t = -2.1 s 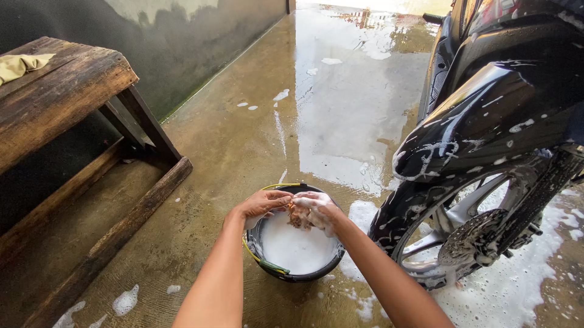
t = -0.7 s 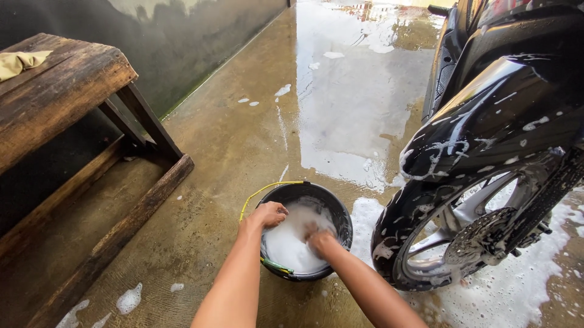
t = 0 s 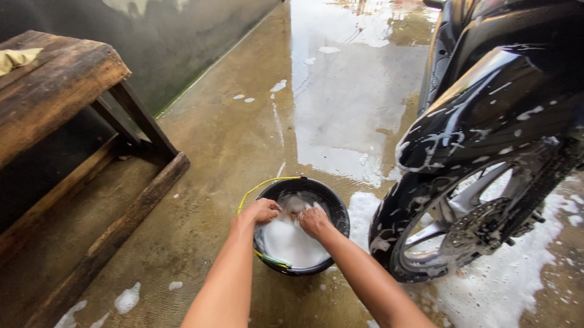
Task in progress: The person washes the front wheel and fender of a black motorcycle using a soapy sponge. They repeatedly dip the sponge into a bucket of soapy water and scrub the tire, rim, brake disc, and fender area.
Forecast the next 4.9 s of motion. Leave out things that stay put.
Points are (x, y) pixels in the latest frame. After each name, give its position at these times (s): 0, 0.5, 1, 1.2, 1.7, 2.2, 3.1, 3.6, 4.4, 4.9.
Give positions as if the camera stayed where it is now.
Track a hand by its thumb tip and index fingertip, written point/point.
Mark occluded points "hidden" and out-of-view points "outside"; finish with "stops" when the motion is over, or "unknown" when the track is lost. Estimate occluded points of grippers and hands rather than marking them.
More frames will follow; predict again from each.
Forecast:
soapy orange-brown sponge: (296, 213) (304, 232) (309, 196) (313, 201) (312, 196) (310, 193) (311, 192) (330, 214) (539, 253) outside
left hand: (279, 215)/(282, 212) (277, 217)/(280, 213) (278, 211)/(281, 208) (279, 211)/(281, 208) (277, 211)/(280, 208) (278, 210)/(281, 208) (277, 211)/(280, 208) (301, 186)/(299, 181) (529, 256)/(527, 236) (483, 206)/(532, 195)
right hand: (303, 216)/(306, 216) (313, 218)/(317, 214) (309, 192)/(307, 190) (315, 194)/(312, 189) (314, 188)/(312, 183) (317, 183)/(307, 175) (318, 181)/(309, 173) (332, 200)/(326, 199) (564, 231)/(549, 212) outside

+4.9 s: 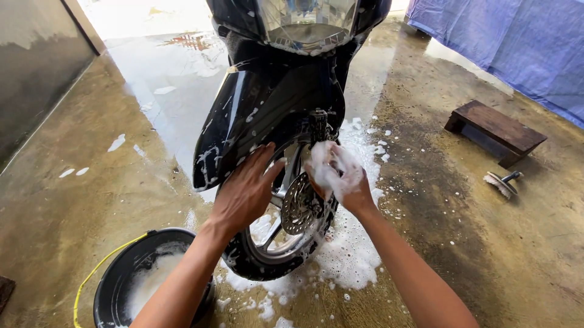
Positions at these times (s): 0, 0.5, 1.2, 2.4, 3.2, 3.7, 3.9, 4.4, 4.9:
soapy orange-brown sponge: (321, 169) (322, 145) (321, 129) (325, 158) (338, 161) (339, 182) (340, 175) (339, 176) (336, 163)
left hand: (262, 183)/(285, 160) (267, 178)/(268, 149) (262, 178)/(268, 152) stops
right hand: (320, 164)/(319, 160) (311, 146)/(313, 129) (303, 141)/(311, 124) (311, 179)/(315, 169) (326, 158)/(331, 149) (331, 188)/(334, 183) (325, 175)/(328, 168) (328, 178)/(326, 167) (329, 153)/(331, 145)

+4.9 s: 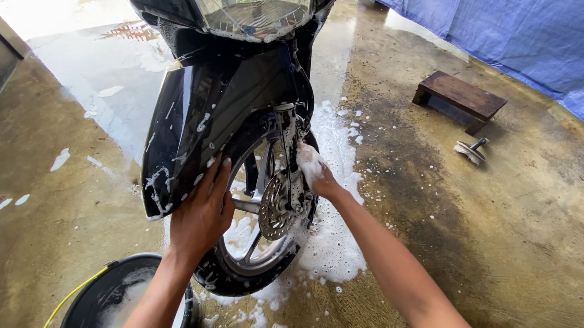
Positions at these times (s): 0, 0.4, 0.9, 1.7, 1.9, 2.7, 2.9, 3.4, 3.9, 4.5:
soapy orange-brown sponge: (308, 159) (314, 160) (316, 176) (314, 191) (321, 177) (313, 198) (311, 189) (314, 219) (318, 166) (317, 209)
right hand: (299, 149)/(300, 139) (305, 160)/(305, 152) (312, 175)/(310, 169) (312, 199)/(305, 187) (321, 177)/(322, 168) (307, 208)/(305, 196) (300, 197)/(300, 180) (313, 219)/(310, 214) (316, 166)/(316, 155) (317, 213)/(314, 201)

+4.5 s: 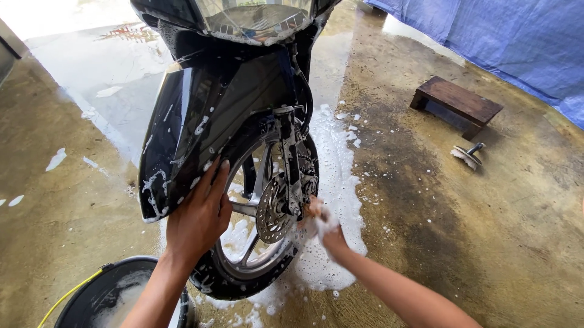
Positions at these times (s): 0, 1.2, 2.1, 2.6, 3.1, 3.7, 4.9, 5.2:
soapy orange-brown sponge: (316, 212) (295, 235) (337, 180) (293, 245) (311, 213) (281, 230) (272, 181) (274, 186)
right hand: (315, 216)/(313, 205) (297, 224)/(299, 214) (352, 167)/(345, 165) (289, 241)/(286, 231) (320, 201)/(313, 197) (276, 237)/(277, 215) (244, 201)/(255, 178) (255, 206)/(270, 178)

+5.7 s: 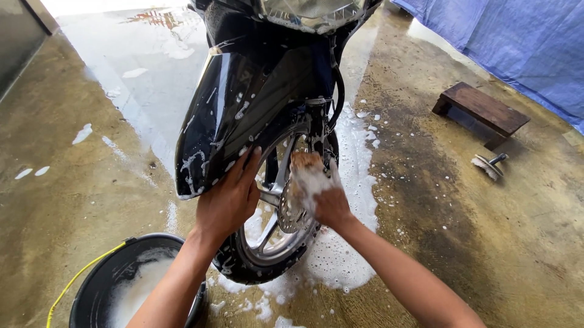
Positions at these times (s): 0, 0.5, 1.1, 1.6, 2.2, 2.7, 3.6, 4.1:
soapy orange-brown sponge: (307, 170) (299, 147) (300, 141) (305, 174) (308, 186) (304, 198) (305, 194) (306, 186)
right hand: (293, 187)/(305, 187) (297, 172)/(301, 164) (300, 155)/(299, 145) (297, 190)/(312, 193) (304, 210)/(318, 206) (302, 219)/(304, 210) (306, 200)/(306, 202) (308, 193)/(306, 187)

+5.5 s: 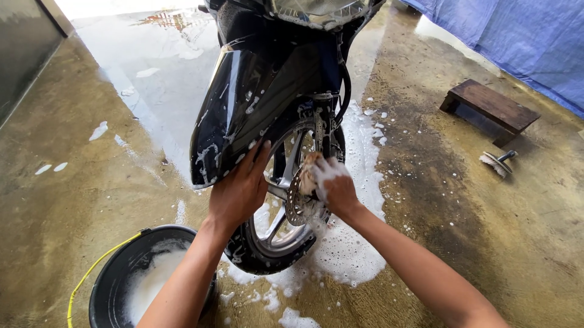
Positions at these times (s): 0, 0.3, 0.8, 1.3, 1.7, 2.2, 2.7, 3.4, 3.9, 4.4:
soapy orange-brown sponge: (311, 173) (302, 202) (304, 163) (299, 222) (301, 164) (300, 221) (305, 218) (310, 216) (338, 195) (328, 212)
left hand: (257, 175)/(269, 144) (259, 174)/(268, 144) (257, 175)/(264, 143) (258, 174)/(264, 142) (271, 172)/(269, 144) (272, 170)/(267, 141) (269, 170)/(266, 141) (270, 169)/(271, 142) stops
right hand: (308, 178)/(310, 172) (287, 210)/(290, 197) (284, 178)/(302, 152) (288, 246)/(287, 223) (280, 179)/(281, 168) (299, 244)/(298, 244) (299, 237)/(296, 221) (311, 221)/(308, 222) (340, 186)/(338, 178) (330, 200)/(332, 193)

